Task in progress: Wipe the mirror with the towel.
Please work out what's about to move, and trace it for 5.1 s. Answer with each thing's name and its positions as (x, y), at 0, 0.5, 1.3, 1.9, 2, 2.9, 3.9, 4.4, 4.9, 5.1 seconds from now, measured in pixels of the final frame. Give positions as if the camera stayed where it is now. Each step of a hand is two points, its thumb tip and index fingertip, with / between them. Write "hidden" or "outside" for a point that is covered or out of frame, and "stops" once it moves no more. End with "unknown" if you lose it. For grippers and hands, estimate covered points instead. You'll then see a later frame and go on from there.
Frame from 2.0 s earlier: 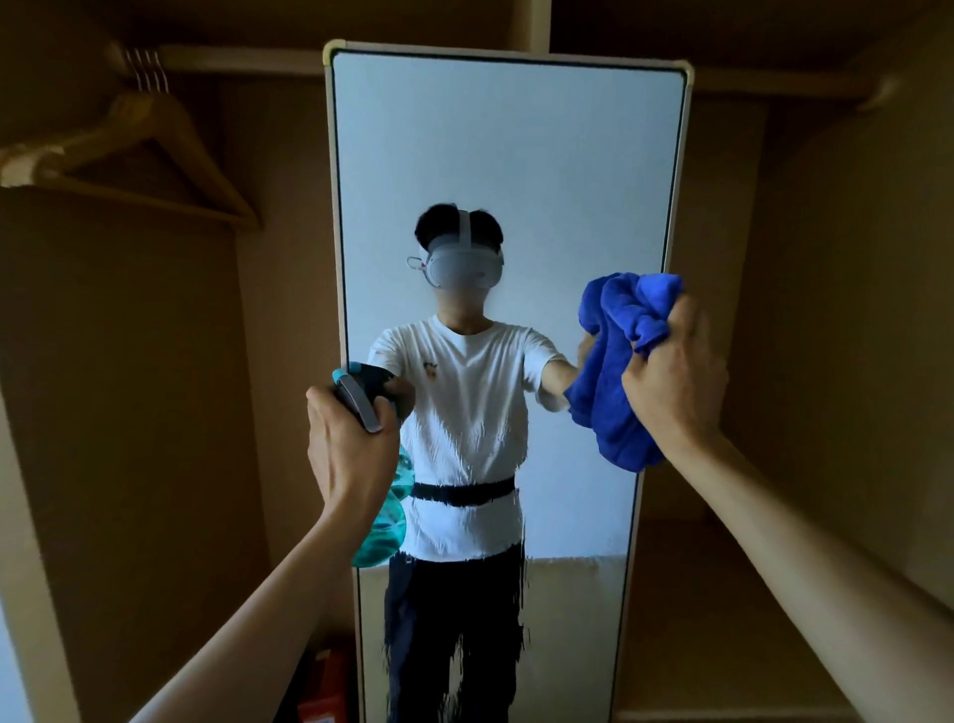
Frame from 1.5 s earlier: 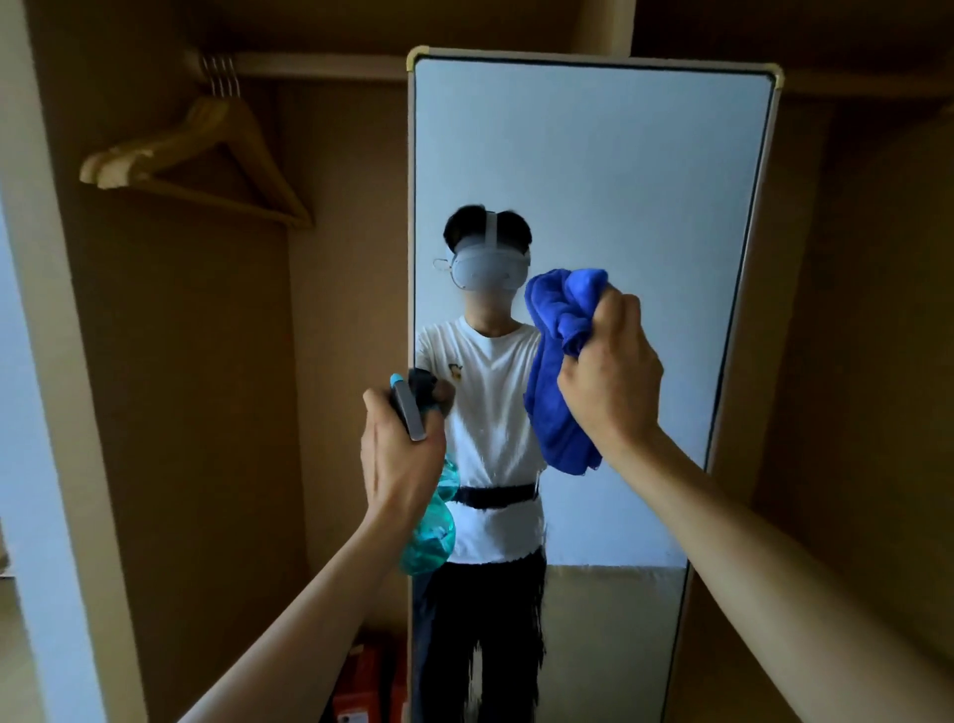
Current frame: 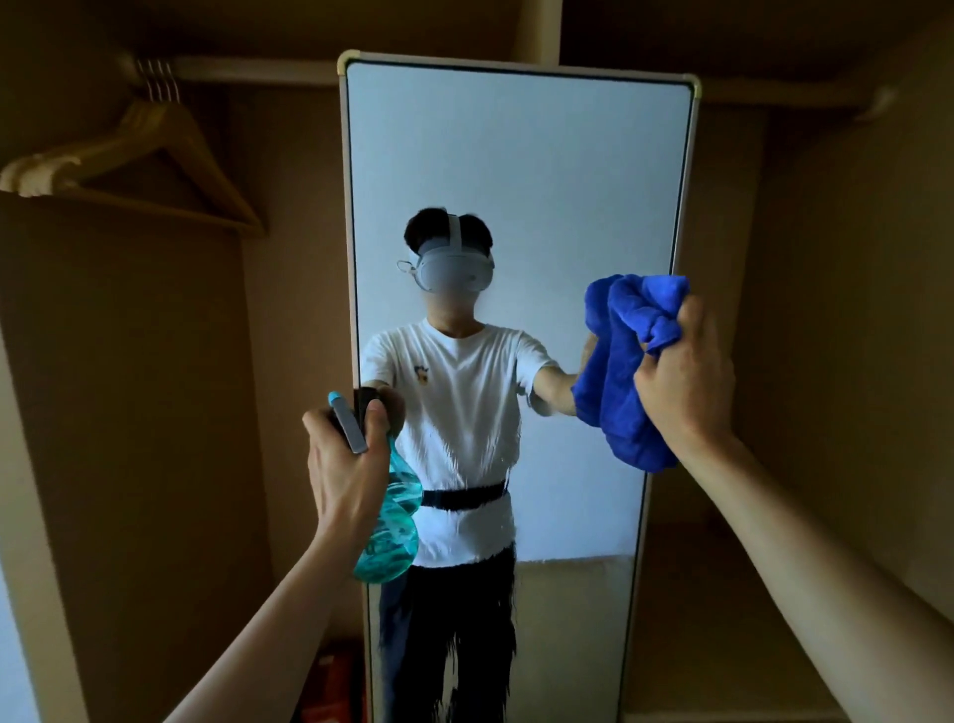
blue towel: (625, 361) (604, 356) (376, 387) (425, 393) (427, 400) (425, 414) (477, 412) (497, 469) (520, 464) (524, 495)
teal spray bottle: (377, 507) (371, 512) (345, 551) (336, 582) (336, 585) (333, 594) (358, 596) (371, 598) (397, 595) (398, 593)
left hand: (375, 399)/(350, 421) (368, 402)/(347, 420) (349, 462)/(343, 464) (346, 491)/(343, 492) (347, 491)/(343, 494) (336, 496)/(347, 498) (369, 503)/(351, 505) (385, 511)/(364, 514) (406, 513)/(387, 501) (409, 511)/(390, 499)
right hand: (655, 341)/(671, 312) (641, 339)/(656, 316) (406, 384)/(401, 345) (418, 392)/(384, 355) (418, 399)/(385, 368) (406, 410)/(383, 379) (461, 415)/(425, 382) (474, 470)/(439, 445) (491, 465)/(461, 439) (502, 496)/(466, 474)

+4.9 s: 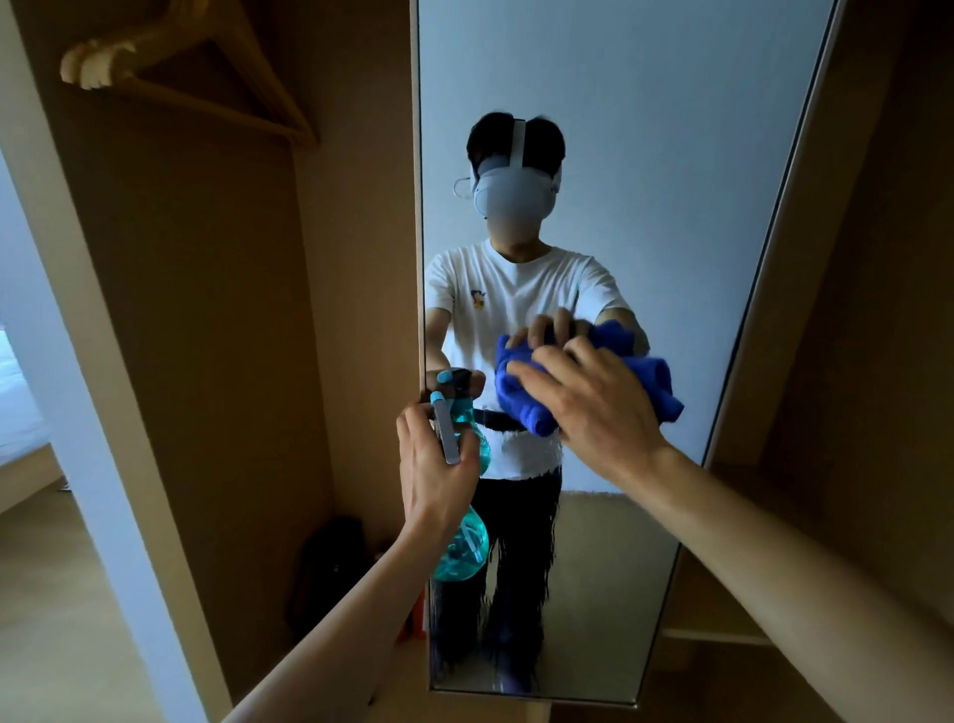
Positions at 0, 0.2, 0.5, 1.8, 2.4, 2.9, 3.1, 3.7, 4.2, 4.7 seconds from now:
blue towel: (584, 388) (585, 420) (620, 336) (673, 406) (724, 315) (710, 445) (718, 409) (684, 454) (712, 411) (665, 408)
right hand: (553, 387)/(523, 360) (561, 419)/(526, 396) (592, 337)/(559, 303) (651, 410)/(611, 376) (704, 325)/(671, 277) (702, 456)/(656, 414) (717, 420)/(679, 380) (699, 460)/(688, 417) (739, 403)/(757, 376) (687, 392)/(707, 369)

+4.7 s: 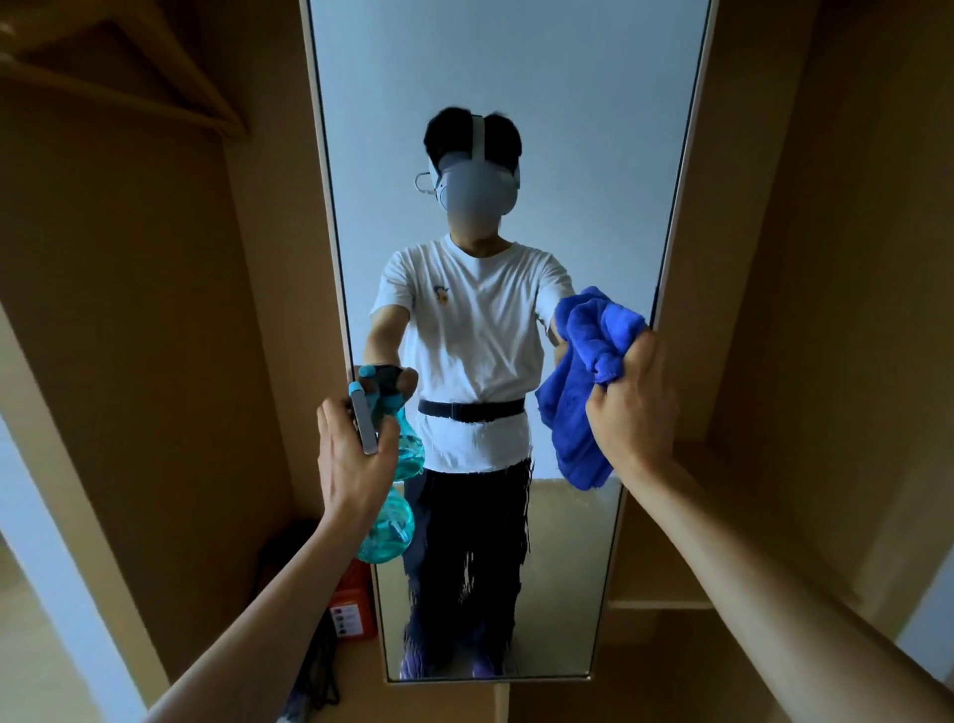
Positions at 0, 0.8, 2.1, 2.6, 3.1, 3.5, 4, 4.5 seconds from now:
blue towel: (589, 385) (363, 382) (642, 392) (584, 382) (435, 381) (350, 393) (410, 380) (405, 416)
teal spray bottle: (379, 489) (355, 495) (366, 507) (358, 510) (349, 513) (338, 516) (345, 524) (347, 537)
left hand: (385, 418)/(360, 413) (350, 400)/(340, 417) (370, 414)/(349, 423) (362, 418)/(343, 426) (355, 414)/(340, 430) (335, 405)/(335, 436) (357, 444)/(341, 448) (347, 453)/(341, 461)
right hand: (609, 369)/(626, 345) (371, 378)/(385, 341) (662, 373)/(685, 355) (607, 365)/(617, 346) (443, 363)/(464, 322) (339, 387)/(367, 351) (419, 380)/(389, 334) (393, 428)/(367, 374)

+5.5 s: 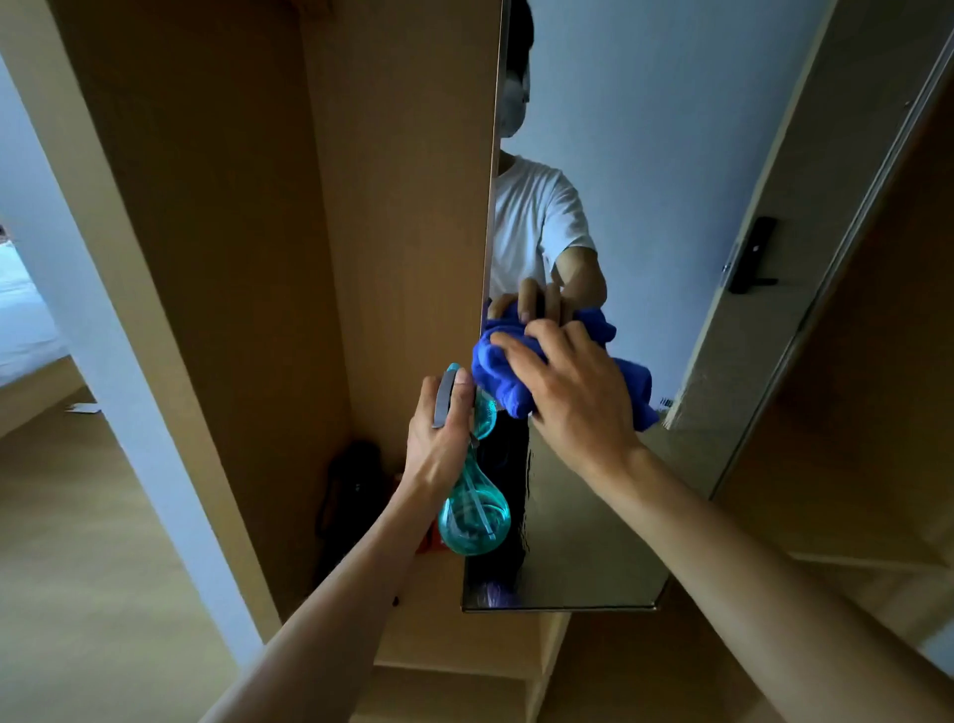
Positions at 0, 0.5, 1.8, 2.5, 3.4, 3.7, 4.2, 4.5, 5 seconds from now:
blue towel: (549, 376) (559, 422) (627, 310) (621, 405) (663, 415) (740, 318) (735, 417) (753, 393) (760, 405)
teal spray bottle: (470, 477) (462, 488) (482, 478) (497, 486) (503, 486) (509, 492) (517, 495) (516, 498) (535, 497)
left hand: (462, 369)/(459, 394) (473, 378)/(472, 402) (502, 406)/(488, 400) (520, 415)/(501, 408) (515, 420)/(493, 399) (525, 419)/(501, 404) (531, 424)/(509, 413) (532, 424)/(510, 416) (550, 425)/(515, 410)
right hand: (531, 384)/(510, 332) (526, 427)/(502, 387) (617, 329)/(586, 272) (598, 409)/(566, 371) (639, 419)/(609, 386) (717, 327)/(689, 282) (707, 417)/(677, 387) (724, 400)/(693, 364) (735, 415)/(712, 379)

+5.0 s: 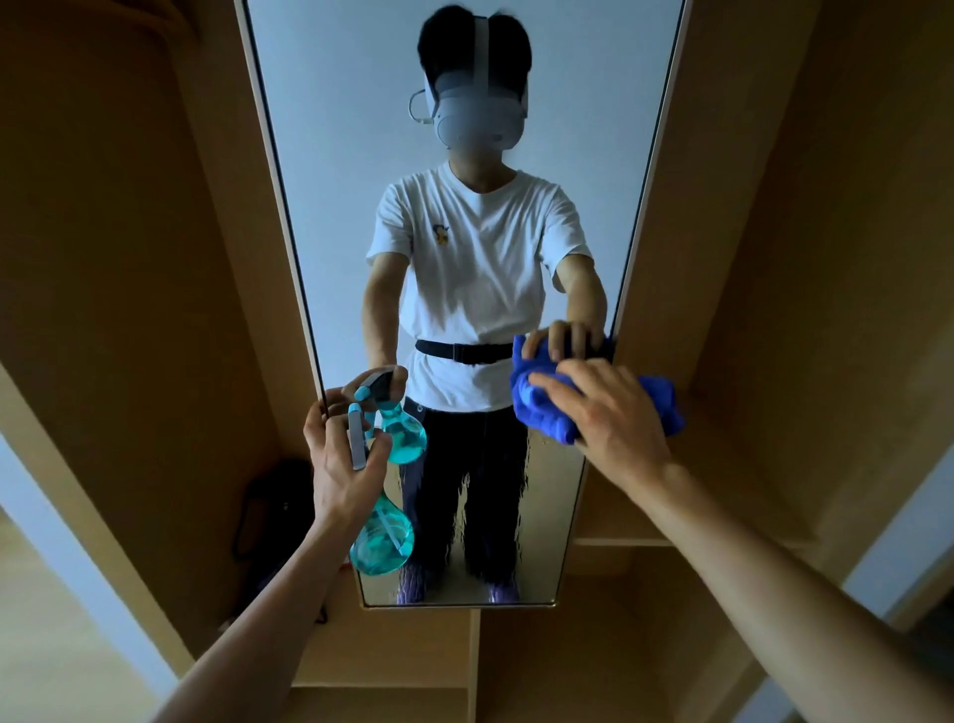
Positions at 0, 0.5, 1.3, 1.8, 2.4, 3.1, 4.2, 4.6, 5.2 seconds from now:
blue towel: (587, 400) (573, 439) (514, 391) (351, 393) (395, 395) (595, 396) (378, 409) (364, 408) (378, 443)
teal spray bottle: (377, 504) (360, 500) (331, 498) (320, 495) (328, 494) (338, 501) (308, 511) (297, 520) (294, 524)
left hand: (391, 432)/(364, 420) (372, 434)/(345, 413) (351, 428)/(326, 426) (329, 409)/(308, 421) (327, 411)/(309, 430) (341, 419)/(318, 430) (323, 412)/(308, 433) (311, 437)/(295, 437) (302, 441)/(305, 441)
right hand: (569, 411)/(541, 377) (588, 431)/(574, 398) (533, 382)/(538, 348) (359, 386)/(370, 356) (412, 382)/(412, 353) (610, 386)/(631, 372) (385, 399)/(398, 367) (371, 411)/(351, 372) (362, 447)/(335, 405)

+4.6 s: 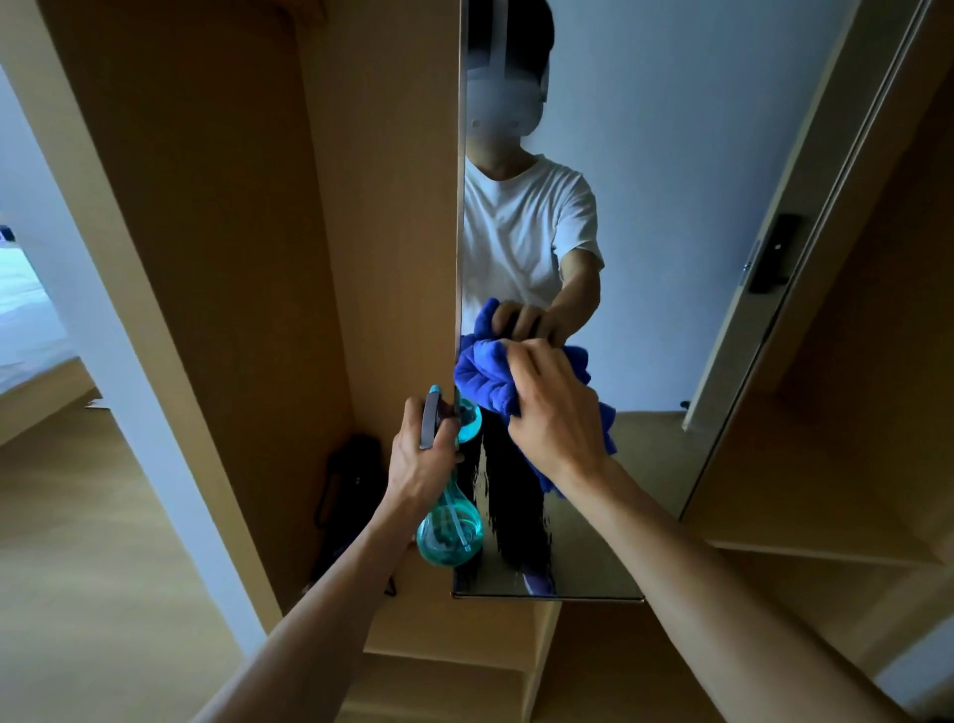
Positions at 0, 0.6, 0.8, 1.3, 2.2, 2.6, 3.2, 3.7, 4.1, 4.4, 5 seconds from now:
blue towel: (514, 391) (518, 426) (519, 469) (523, 421) (539, 464) (599, 400) (594, 461) (576, 439) (560, 482) (580, 425) (553, 484)
teal spray bottle: (446, 495) (439, 499) (436, 499) (434, 524) (449, 535) (479, 529) (473, 525) (472, 528) (466, 535) (475, 543) (470, 535)
left hand: (454, 416)/(446, 415) (444, 420)/(447, 420) (449, 425)/(434, 422) (446, 452)/(441, 454) (462, 460)/(452, 459) (487, 458)/(474, 444) (484, 451)/(466, 437) (484, 452)/(470, 442) (476, 463)/(468, 450) (491, 474)/(478, 459) (484, 471)/(468, 449)
right hand: (519, 394)/(504, 355) (500, 429)/(478, 386) (491, 483)/(475, 443) (502, 434)/(482, 386) (515, 468)/(495, 430) (579, 410)/(552, 367) (571, 469)/(546, 436) (553, 453)/(532, 408) (537, 484)/(512, 456) (562, 444)/(538, 393) (527, 482)/(505, 456)

